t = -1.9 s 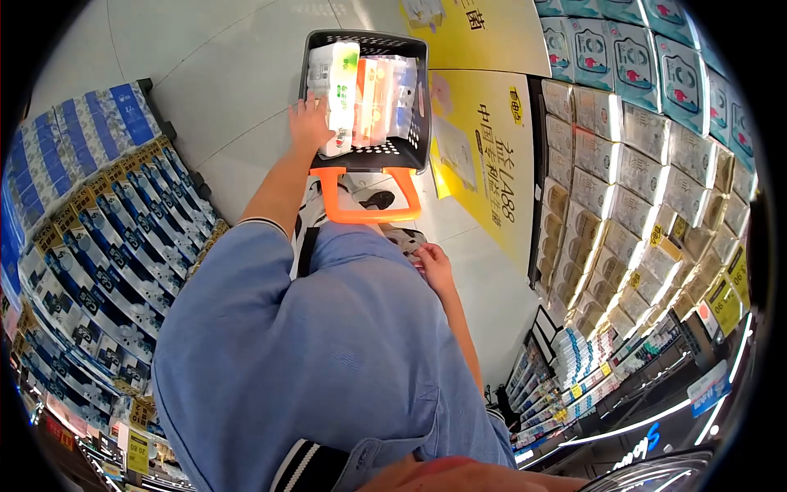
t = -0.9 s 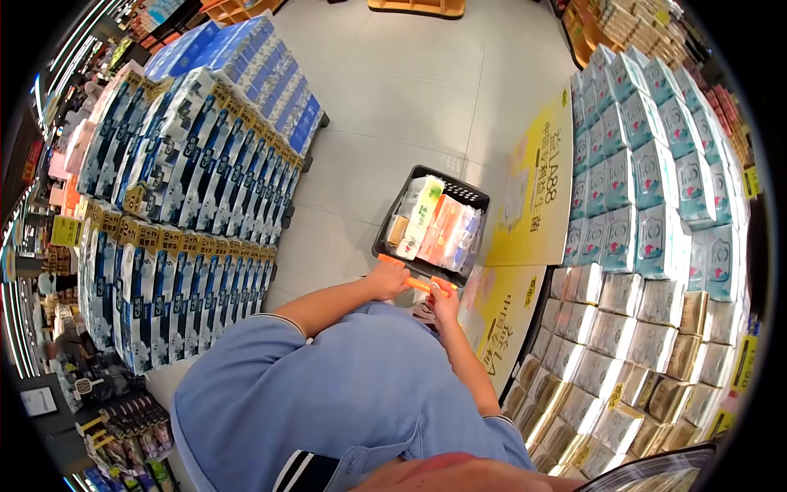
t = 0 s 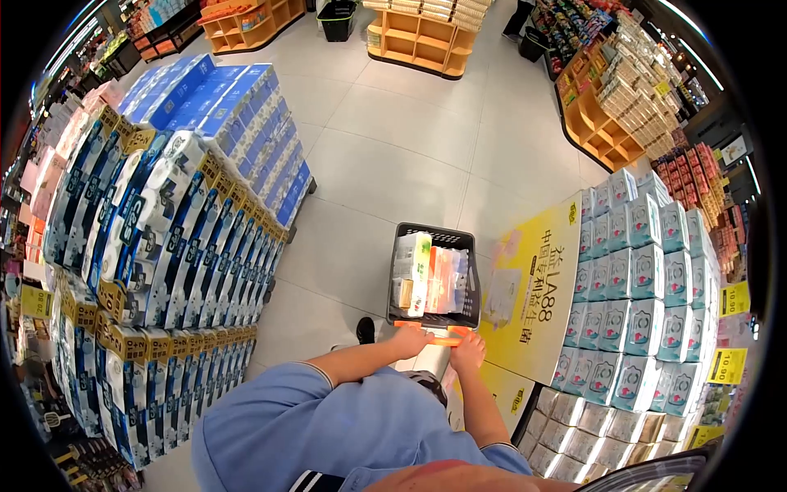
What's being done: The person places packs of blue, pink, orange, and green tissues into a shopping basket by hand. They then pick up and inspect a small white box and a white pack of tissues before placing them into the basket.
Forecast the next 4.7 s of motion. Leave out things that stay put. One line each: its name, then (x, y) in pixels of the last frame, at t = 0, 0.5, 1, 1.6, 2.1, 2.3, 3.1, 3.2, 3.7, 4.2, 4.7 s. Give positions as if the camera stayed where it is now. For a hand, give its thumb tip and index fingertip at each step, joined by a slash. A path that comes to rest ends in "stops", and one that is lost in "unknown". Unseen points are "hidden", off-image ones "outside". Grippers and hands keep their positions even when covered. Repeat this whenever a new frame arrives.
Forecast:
black shopping basket with orange handle: (434, 276) (443, 236) (457, 195) (471, 150) (502, 134) (515, 133) (557, 131) (563, 132) (589, 144) (612, 162) (626, 169)
small white and gold tissue pack: (402, 294) (415, 243) (435, 191) (450, 140) (485, 116) (502, 113) (545, 113) (553, 114) (581, 126) (604, 144) (620, 156)
left hand: (423, 341)/(427, 336) (427, 288)/(432, 282) (441, 239)/(440, 220) (447, 176)/(457, 161) (467, 134)/(477, 129) (482, 126)/(491, 122) (527, 118)/(537, 114) (533, 117)/(543, 115) (562, 120)/(571, 123) (590, 138)/(596, 140) (606, 149)/(613, 153)
right hand: (456, 344)/(470, 332) (456, 296)/(473, 284) (463, 234)/(469, 236) (471, 180)/(477, 181) (486, 144)/(492, 149) (497, 136)/(505, 141) (541, 133)/(547, 131) (546, 133)/(552, 131) (570, 136)/(578, 137) (596, 152)/(602, 153) (612, 161)/(617, 165)

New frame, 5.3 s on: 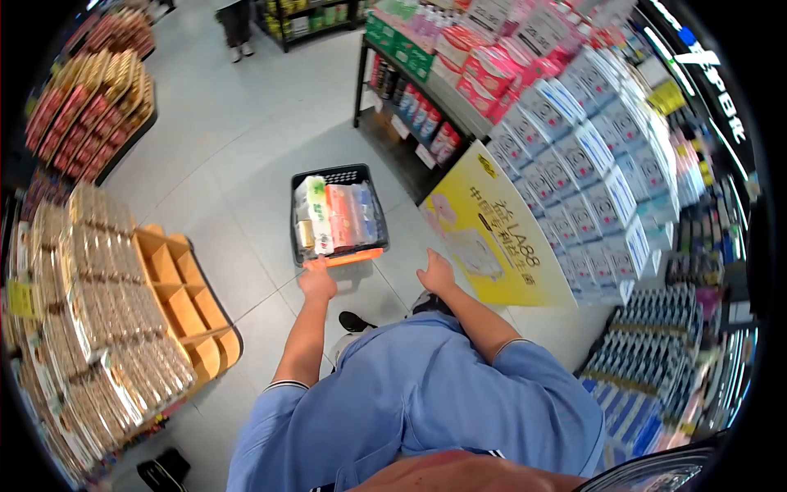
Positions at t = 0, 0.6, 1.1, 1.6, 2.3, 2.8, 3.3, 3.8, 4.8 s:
black shopping basket with orange handle: (338, 216) (345, 191) (346, 174) (349, 166) (356, 117) (356, 117) (347, 163) (342, 162) (324, 140)
light blue tissue pack with cartoon print: (550, 108) (550, 108) (549, 106) (520, 92) (390, 148) (389, 142) (387, 184) (375, 195) (356, 157)
small white and gold tissue pack: (305, 234) (308, 205) (310, 191) (312, 183) (327, 148) (327, 148) (310, 181) (308, 186) (303, 166)
left hand: (327, 281)/(319, 256) (327, 243)/(306, 233) (322, 236)/(300, 218) (318, 224)/(307, 212) (390, 165)/(366, 133) (389, 152)/(365, 125) (346, 232)/(329, 221) (333, 235)/(323, 235) (346, 194)/(341, 196)
right hand: (418, 272)/(428, 248) (545, 160)/(548, 158) (545, 116)/(561, 99) (520, 94)/(538, 93) (407, 144)/(389, 143) (409, 149)/(398, 141) (397, 176)/(387, 186) (381, 190)/(392, 192) (362, 180)/(370, 182)

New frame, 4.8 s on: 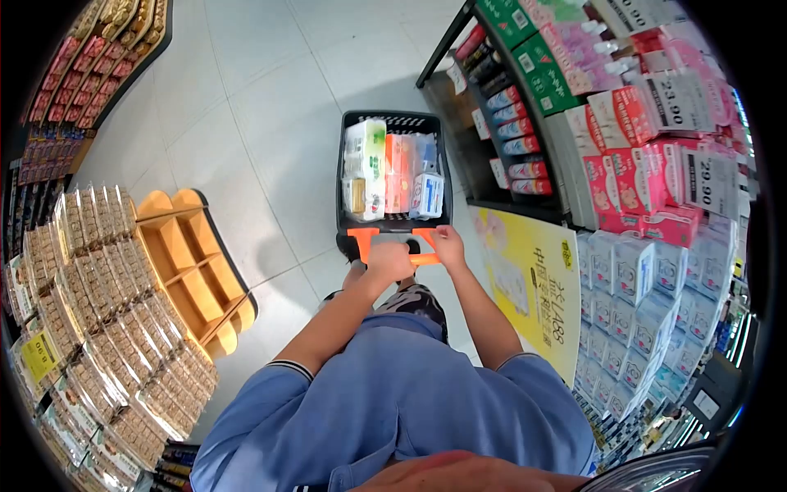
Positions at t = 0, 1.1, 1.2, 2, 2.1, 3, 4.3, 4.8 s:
black shopping basket with orange handle: (393, 176) (350, 61) (347, 52) outside outside outside outside outside
light blue tissue pack with cartoon print: (428, 196) (396, 79) (395, 69) (396, 4) outside outside outside outside
small white and gold tissue pack: (355, 196) (324, 93) (322, 81) outside outside outside outside outside
left hand: (409, 265)/(401, 259) (270, 233)/(268, 236) (266, 221)/(263, 225) (217, 105)/(215, 114) (209, 87)/(206, 95) outside unknown
right hand: (429, 231)/(436, 229) (384, 122)/(388, 119) (378, 111)/(383, 109) (370, 22)/(376, 25) (373, 14)/(377, 17) outside outside outside

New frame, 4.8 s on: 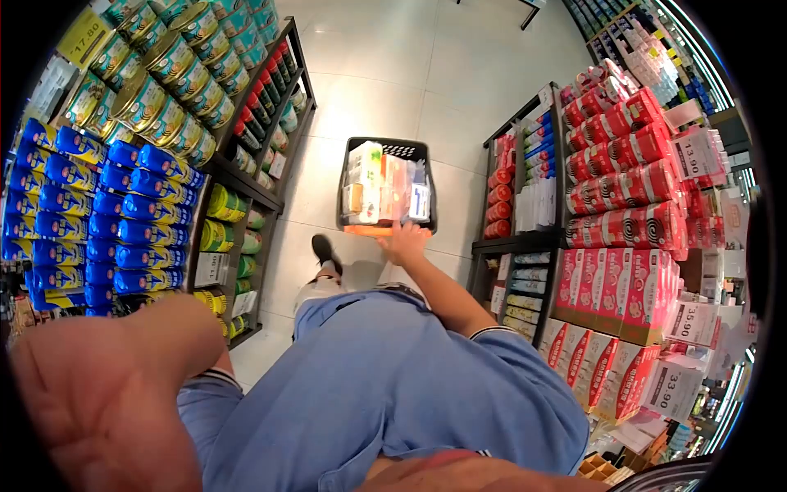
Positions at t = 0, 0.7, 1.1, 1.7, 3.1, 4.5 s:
black shopping basket with orange handle: (386, 187) (391, 108) (411, 80) (436, 60) (499, 35) (558, 44)
light blue tissue pack with cartoon print: (418, 200) (416, 125) (432, 100) (453, 80) (507, 49) (558, 51)
small white and gold tissue pack: (354, 198) (361, 115) (383, 80) (411, 54) (481, 26) (546, 31)
right hand: (381, 240)/(400, 224) (385, 151)/(407, 147) (395, 108)/(409, 110) (418, 80)/(428, 89) (483, 44)/(493, 50) (501, 64)/(500, 74)

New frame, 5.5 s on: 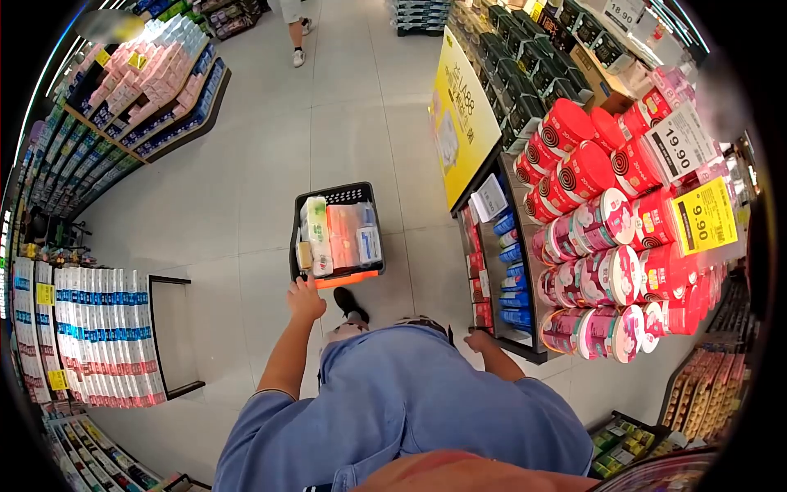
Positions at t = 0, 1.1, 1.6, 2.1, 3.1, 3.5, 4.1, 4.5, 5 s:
black shopping basket with orange handle: (337, 235) (341, 152) (345, 122) (355, 96) (373, 68) (383, 62) (395, 61) (401, 56) (417, 47)
light blue tissue pack with cartoon print: (368, 245) (362, 151) (365, 115) (370, 87) (389, 61) (397, 52) (402, 51) (409, 45) (426, 38)
small white and gold tissue pack: (304, 255) (302, 136) (311, 94) (321, 62) (353, 32) (364, 23) (369, 21) (379, 15) (405, 9)
left hand: (320, 301)/(308, 275) (307, 172)/(307, 153) (314, 123)/(314, 109) (328, 88)/(330, 74) (345, 50)/(350, 40) (356, 38)/(362, 32) (363, 27)/(364, 28) (370, 20)/(375, 21) (389, 11)/(392, 15)
right hand: (461, 337)/(470, 344) (419, 211)/(420, 218) outside outside outside outside (378, 37)/(382, 38) (388, 30)/(390, 31) (404, 19)/(404, 20)

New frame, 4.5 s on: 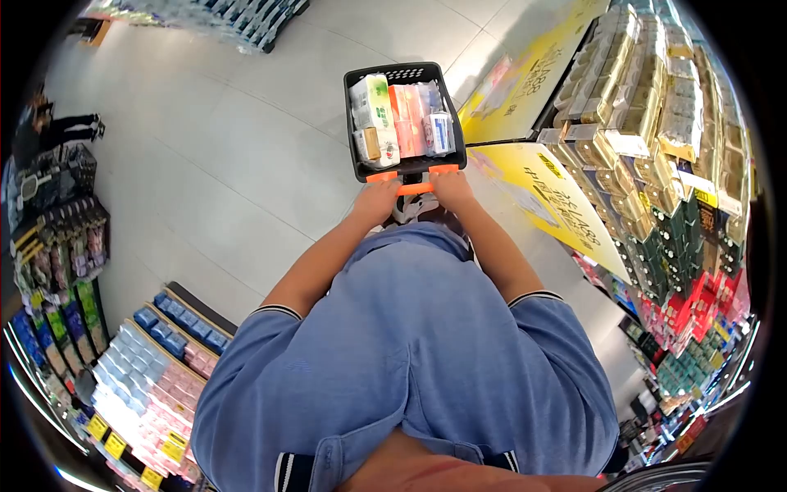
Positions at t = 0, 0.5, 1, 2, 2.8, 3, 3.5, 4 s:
black shopping basket with orange handle: (403, 121) (399, 76) (414, 44) outside outside stops
light blue tissue pack with cartoon print: (439, 133) (438, 85) (451, 48) (472, 5) outside outside outside hidden
small white and gold tissue pack: (368, 144) (375, 70) (377, 32) outside outside outside outside (629, 16)
left hand: (395, 195)/(397, 184) (369, 113)/(376, 110) (382, 41)/(369, 32) outside outside outside outside (626, 10)/(633, 14)
right hand: (437, 185)/(438, 181) (419, 117)/(418, 115) (410, 62)/(411, 63) outside outside outside outside (618, 34)/(626, 47)

